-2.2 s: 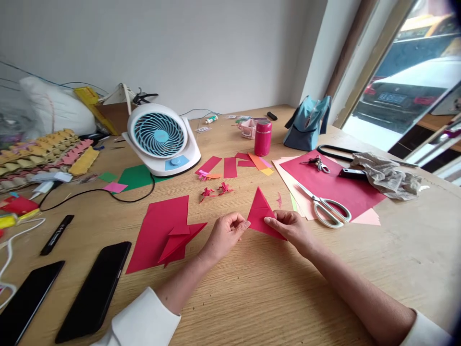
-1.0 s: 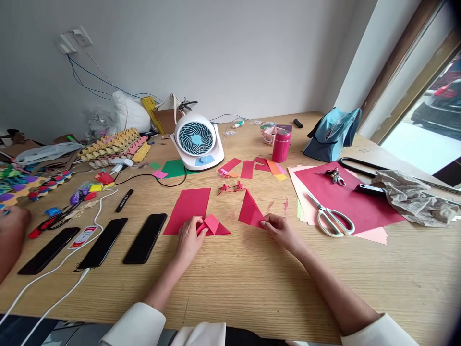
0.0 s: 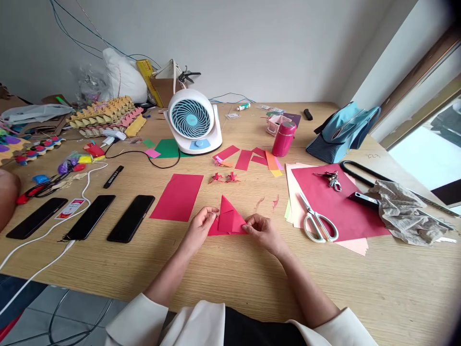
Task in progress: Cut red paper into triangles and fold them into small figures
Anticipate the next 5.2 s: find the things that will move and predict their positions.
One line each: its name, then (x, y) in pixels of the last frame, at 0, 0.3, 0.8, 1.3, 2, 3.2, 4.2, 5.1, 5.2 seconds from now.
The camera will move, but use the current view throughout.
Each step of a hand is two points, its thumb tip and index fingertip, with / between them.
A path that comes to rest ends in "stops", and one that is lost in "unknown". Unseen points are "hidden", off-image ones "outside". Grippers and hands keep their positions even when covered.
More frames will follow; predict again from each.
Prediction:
folded red paper triangle: (230, 218) (234, 218) (267, 194) (269, 179) stops
folded red paper triangle: (217, 227) (232, 222) (260, 196) (264, 182) stops
rectangular red paper sheet: (178, 197) (178, 197) (178, 197) (178, 197) (194, 216) (205, 227) (211, 236) (205, 242) (205, 241)
left hand: (217, 212)/(219, 212) (236, 211)/(234, 207) unknown
right hand: (243, 225)/(249, 230) (246, 221)/(250, 219) (273, 198)/(275, 199) (277, 187)/(281, 182) (205, 246)/(200, 235) (219, 238)/(224, 246) (225, 242)/(225, 235) (228, 237)/(228, 228) (229, 236)/(229, 227)

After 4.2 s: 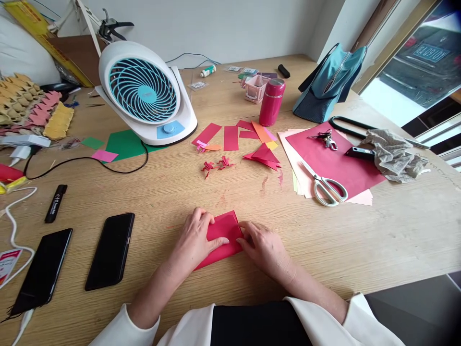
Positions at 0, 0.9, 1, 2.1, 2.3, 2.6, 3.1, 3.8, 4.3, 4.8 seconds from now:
rectangular red paper sheet: (222, 237) (219, 248) (219, 247) (243, 246) (242, 236) (240, 233) (238, 234) (239, 232) stops
left hand: (224, 238)/(215, 225) (222, 230)/(216, 237) (223, 228)/(216, 236) (236, 236)/(227, 244) (232, 231)/(224, 239) (224, 223)/(219, 227) (222, 221)/(218, 226) (222, 219)/(219, 225) (224, 218)/(223, 223) (226, 216)/(235, 213)
right hand: (241, 239)/(238, 231) (245, 234)/(241, 224) (246, 232)/(242, 223) (256, 217)/(255, 224) (264, 211)/(263, 215) (268, 210)/(267, 211) (265, 211)/(264, 214) (263, 213)/(263, 217) (263, 215)/(262, 219) (262, 214)/(258, 216)

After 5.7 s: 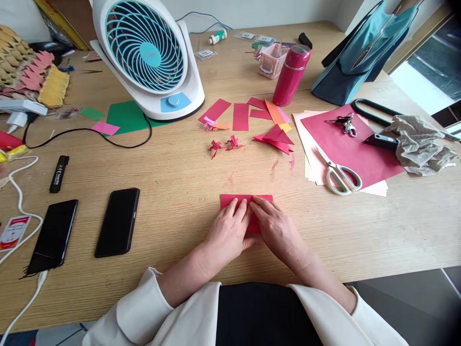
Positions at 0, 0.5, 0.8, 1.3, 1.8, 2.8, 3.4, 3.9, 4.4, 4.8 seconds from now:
left hand: (257, 239)/(251, 207) (259, 253)/(249, 208) (261, 259)/(249, 209) (260, 259)/(254, 212) (262, 260)/(255, 213) (258, 255)/(254, 212) (263, 256)/(254, 213) (261, 256)/(259, 215) (251, 262)/(251, 221) (231, 268)/(233, 227)
right hand: (257, 217)/(249, 205) (254, 227)/(249, 208) (246, 235)/(250, 207) (249, 235)/(256, 208) (251, 233)/(256, 208) (256, 251)/(254, 217) (257, 258)/(252, 230) (257, 248)/(264, 215) (239, 217)/(242, 193) (253, 240)/(251, 211)

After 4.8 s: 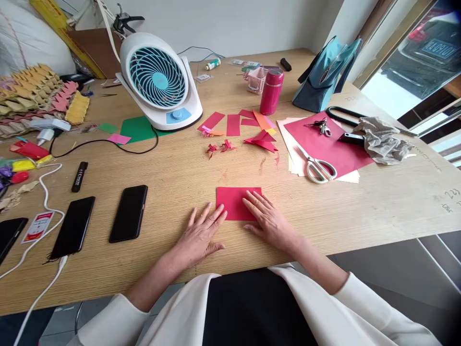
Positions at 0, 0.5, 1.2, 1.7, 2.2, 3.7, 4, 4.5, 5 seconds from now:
rectangular red paper sheet: (238, 204) (242, 200) (235, 188) (242, 183) (246, 156) (222, 142) stops
white-handled scissors: (313, 163) (313, 163) (313, 163) (313, 163) (313, 163) (268, 174) stops
left hand: (226, 247)/(228, 213) (233, 211)/(239, 210) (227, 159)/(227, 170) (242, 161)/(241, 172) (222, 135)/(230, 141) (217, 142)/(220, 137) stops
right hand: (244, 223)/(242, 199) (252, 217)/(247, 205) (269, 191)/(264, 206) (252, 172)/(260, 188) (267, 166)/(265, 179) (276, 174)/(257, 190) stops

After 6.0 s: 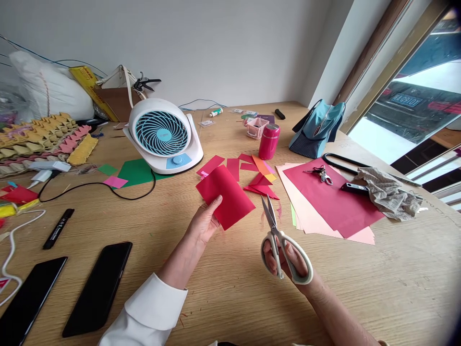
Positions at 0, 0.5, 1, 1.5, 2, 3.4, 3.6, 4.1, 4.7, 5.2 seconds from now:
rectangular red paper sheet: (225, 197) (223, 197) (228, 198) (233, 200) (232, 199) (239, 205) (239, 205) (246, 211) (247, 211) (250, 216)
white-handled scissors: (279, 241) (272, 252) (276, 247) (277, 246) (278, 245) (279, 247) (278, 246) (282, 247) (281, 246) (285, 242)
left hand: (223, 196)/(222, 189) (219, 195)/(221, 191) (225, 198)/(225, 192) (233, 205)/(230, 193) (234, 205)/(231, 194) (239, 211)/(238, 195) (240, 212)/(238, 194) (247, 218)/(247, 203) (248, 218)/(248, 202) (251, 223)/(251, 205)
right hand: (286, 245)/(265, 253) (282, 250)/(260, 270) (284, 245)/(261, 261) (286, 245)/(263, 260) (286, 246)/(268, 262) (282, 247)/(268, 263) (281, 249)/(267, 264) (283, 245)/(267, 259) (281, 245)/(266, 259) (284, 241)/(266, 255)

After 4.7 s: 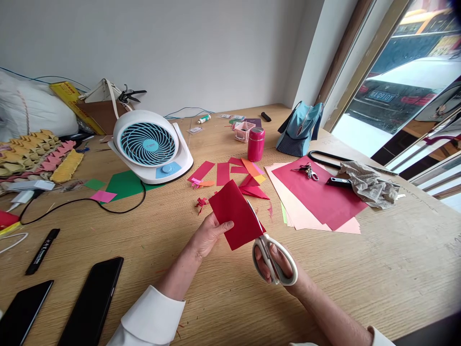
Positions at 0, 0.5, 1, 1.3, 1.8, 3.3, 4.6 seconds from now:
rectangular red paper sheet: (236, 214) (239, 218) (240, 218) (238, 216) (240, 221) (247, 233) (250, 236)
left hand: (237, 221)/(237, 205) (240, 226)/(240, 208) (241, 225)/(241, 208) (231, 216)/(237, 206) (231, 215)/(233, 209) (240, 224)/(242, 217) (243, 228)/(247, 220)
right hand: (269, 244)/(257, 259) (272, 240)/(257, 255) (271, 241)/(258, 256) (270, 247)/(258, 261) (270, 246)/(255, 259) (272, 241)/(264, 268) (273, 238)/(268, 264)

